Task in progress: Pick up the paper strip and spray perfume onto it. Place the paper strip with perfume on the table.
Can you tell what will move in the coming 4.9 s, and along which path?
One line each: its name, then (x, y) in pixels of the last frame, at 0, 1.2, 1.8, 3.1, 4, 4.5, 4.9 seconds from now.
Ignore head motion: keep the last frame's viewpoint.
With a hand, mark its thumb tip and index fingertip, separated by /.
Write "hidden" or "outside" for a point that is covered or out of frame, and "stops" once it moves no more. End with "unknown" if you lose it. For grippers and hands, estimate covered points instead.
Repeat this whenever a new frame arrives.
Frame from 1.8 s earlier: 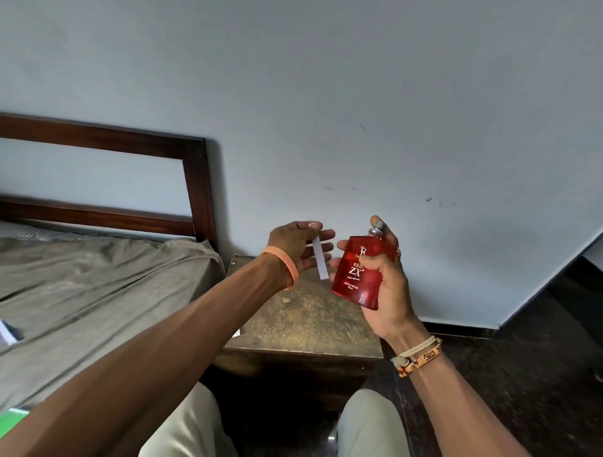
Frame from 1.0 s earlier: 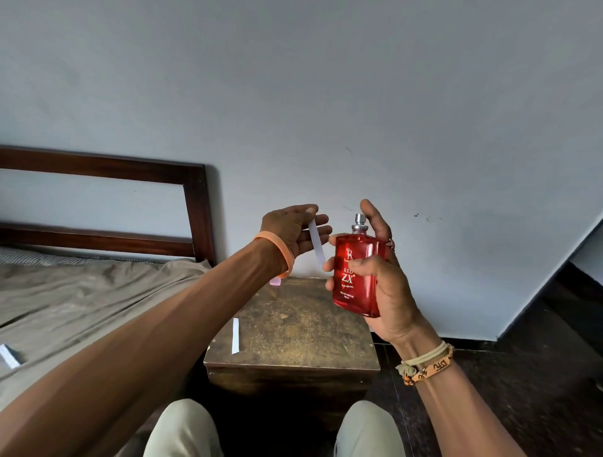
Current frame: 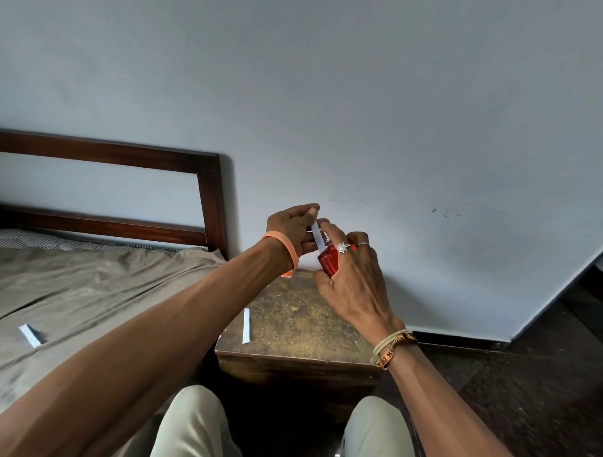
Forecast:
red perfume bottle: (329, 259) (347, 288) (363, 320) (367, 331) (366, 339) stops
white paper strip: (318, 236) (313, 294) (340, 330) (338, 338) (236, 306) (252, 298) (333, 288)
silver perfume cap with red top: hidden hidden (248, 295) (248, 295) (248, 295) (262, 286) (345, 275)
left hand: (314, 215)/(319, 212) (318, 269)/(324, 267) (345, 308)/(350, 307) (345, 317)/(350, 316) (236, 290)/(239, 286) (252, 281)/(256, 280) (334, 270)/(339, 267)
right hand: (316, 270)/(327, 220) (332, 291)/(339, 289) (353, 322)/(359, 306) (358, 340)/(372, 317) (255, 302)/(257, 288) (265, 292)/(260, 284) (347, 285)/(341, 271)

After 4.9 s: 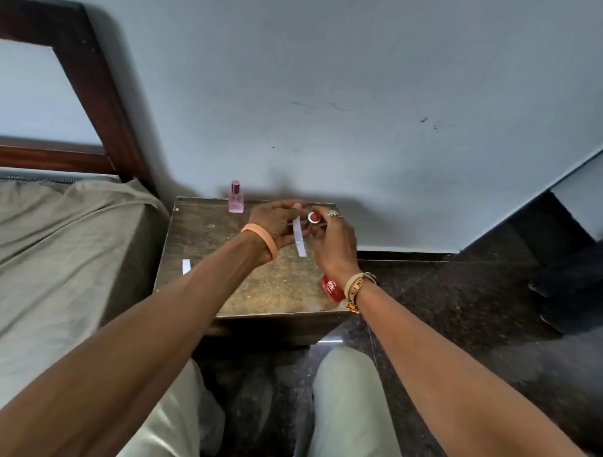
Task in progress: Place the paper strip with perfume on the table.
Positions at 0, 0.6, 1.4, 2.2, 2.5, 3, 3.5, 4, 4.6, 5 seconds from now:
white paper strip: (299, 236) (337, 279) (335, 288) (328, 285) (311, 274) (244, 281) (251, 241) (273, 244) (281, 227) (272, 223)
silver perfume cap with red top: (314, 219) (352, 258) (350, 266) (349, 266) hidden hidden hidden (352, 274) stops
left hand: (300, 212)/(305, 208) (341, 253)/(348, 250) (343, 263)/(350, 259) (335, 260)/(341, 257) (313, 248)/(322, 246) (265, 254)/(259, 236) (225, 213)/(226, 221) (223, 206)/(224, 217) (220, 200)/(219, 209) (223, 196)/(223, 205)
right hand: (317, 231)/(309, 213) (353, 268)/(351, 249) (351, 277)/(349, 259) (346, 280)/(354, 252) (347, 250)/(348, 240) (269, 237)/(263, 250) (280, 223)/(273, 233) (293, 229)/(291, 243) (306, 212)/(299, 221) (304, 198)/(298, 207)

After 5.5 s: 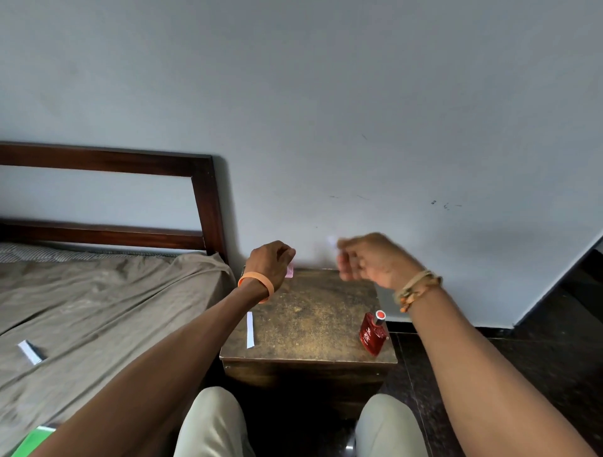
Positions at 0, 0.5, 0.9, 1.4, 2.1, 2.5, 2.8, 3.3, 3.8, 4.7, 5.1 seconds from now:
white paper strip: (333, 244) (316, 244) (322, 272) (314, 262) (319, 246) (323, 260) (318, 293) (328, 299) (339, 292) (344, 291) (344, 291)
left hand: (289, 248)/(288, 253) (290, 249)/(289, 253) (283, 252)/(282, 255) (284, 255)/(281, 262) (285, 257)/(281, 264) (285, 263)/(282, 267) (292, 267)/(291, 269) (333, 287)/(331, 285) (339, 282)/(337, 281) (342, 285)/(342, 279) (341, 285)/(343, 279)
right hand: (335, 251)/(336, 258) (336, 238)/(336, 244) (339, 253)/(338, 263) (328, 246)/(327, 254) (333, 231)/(333, 237) (327, 265)/(327, 272) (330, 272)/(332, 276) (334, 273)/(337, 280) (339, 274)/(339, 276) (342, 279)/(343, 280) (342, 280)/(346, 277)

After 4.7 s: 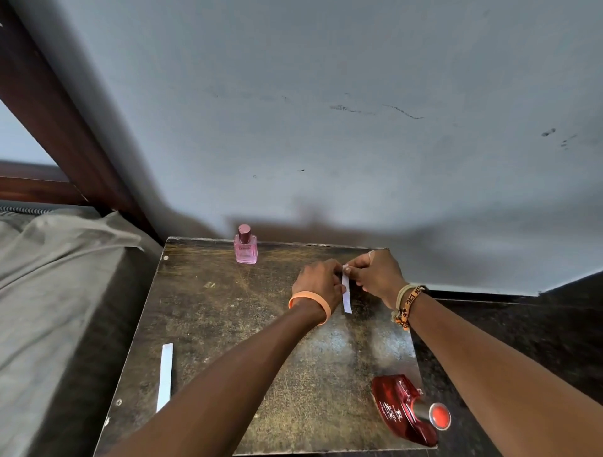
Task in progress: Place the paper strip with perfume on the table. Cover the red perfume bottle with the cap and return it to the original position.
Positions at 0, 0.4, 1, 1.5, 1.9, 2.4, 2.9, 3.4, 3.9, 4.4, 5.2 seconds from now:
red perfume bottle: (403, 409) (403, 409) (403, 409) (403, 409) (403, 409) (403, 409) (403, 409) (403, 409) (403, 398) (398, 398) (396, 395)
left hand: (343, 283)/(344, 270) (342, 283)/(345, 269) (341, 279)/(344, 270) (296, 277)/(295, 267) (132, 322)/(132, 312) (85, 382)/(90, 369) (324, 354)/(324, 345) (381, 383)/(377, 365) outside/(413, 383) (444, 455)/(413, 386) (442, 452)/(409, 387)
right hand: (343, 269)/(345, 271) (343, 270)/(350, 263) (348, 271)/(347, 266) (371, 261)/(370, 258) (200, 318)/(200, 313) (172, 374)/(178, 361) (415, 335)/(416, 329) (456, 374)/(454, 363) outside/(424, 387) (403, 409)/(422, 374) (412, 396)/(416, 368)

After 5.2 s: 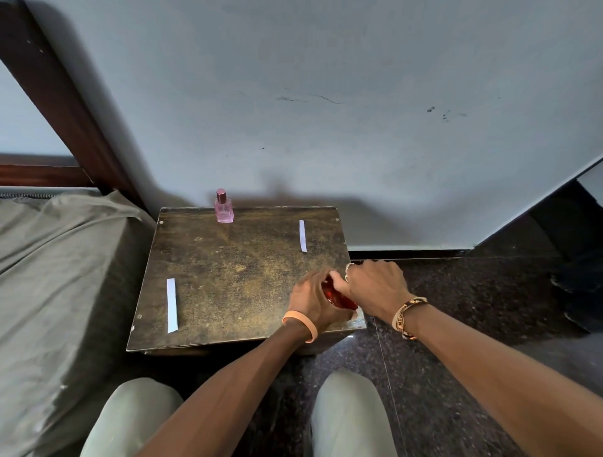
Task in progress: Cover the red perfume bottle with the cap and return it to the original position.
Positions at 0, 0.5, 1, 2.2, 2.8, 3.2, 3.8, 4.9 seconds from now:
left hand: (357, 311)/(338, 280) (356, 310)/(340, 277) (355, 310)/(338, 278) (354, 308)/(339, 272) (354, 308)/(339, 275) (355, 309)/(339, 274) (355, 308)/(341, 276) (319, 288)/(334, 274)
right hand: (337, 281)/(341, 266) (326, 282)/(352, 282) (328, 279)/(356, 284) (332, 272)/(346, 275) (327, 272)/(346, 276) (326, 274)/(346, 274) (327, 274)/(347, 272) (336, 306)/(345, 292)

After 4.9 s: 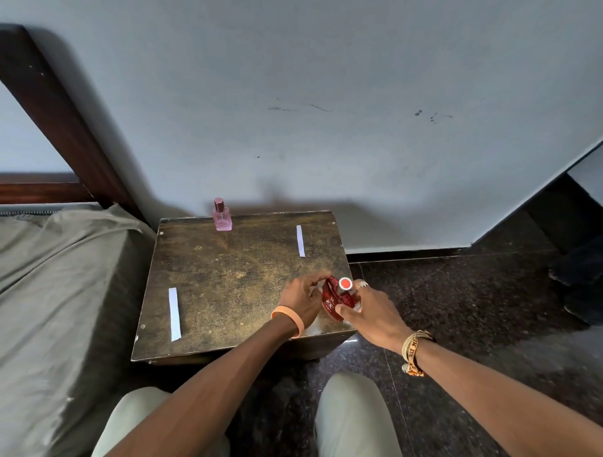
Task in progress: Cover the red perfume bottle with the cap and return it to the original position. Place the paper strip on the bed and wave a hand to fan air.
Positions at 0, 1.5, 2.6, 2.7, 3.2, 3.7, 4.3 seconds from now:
red perfume bottle: (336, 300) (300, 214) (299, 219) (299, 219) (299, 219) (299, 219) hidden
silver perfume cap with red top: (345, 285) (307, 197) (304, 200) (304, 200) (304, 200) (304, 200) hidden
left hand: (318, 291)/(332, 276) (289, 209)/(289, 201) (266, 216)/(269, 205) (257, 214)/(262, 205) (176, 223)/(184, 218) outside outside
right hand: (335, 307)/(343, 294) (312, 215)/(308, 204) (328, 214)/(337, 186) (329, 211)/(339, 182) (302, 213)/(313, 171) outside outside

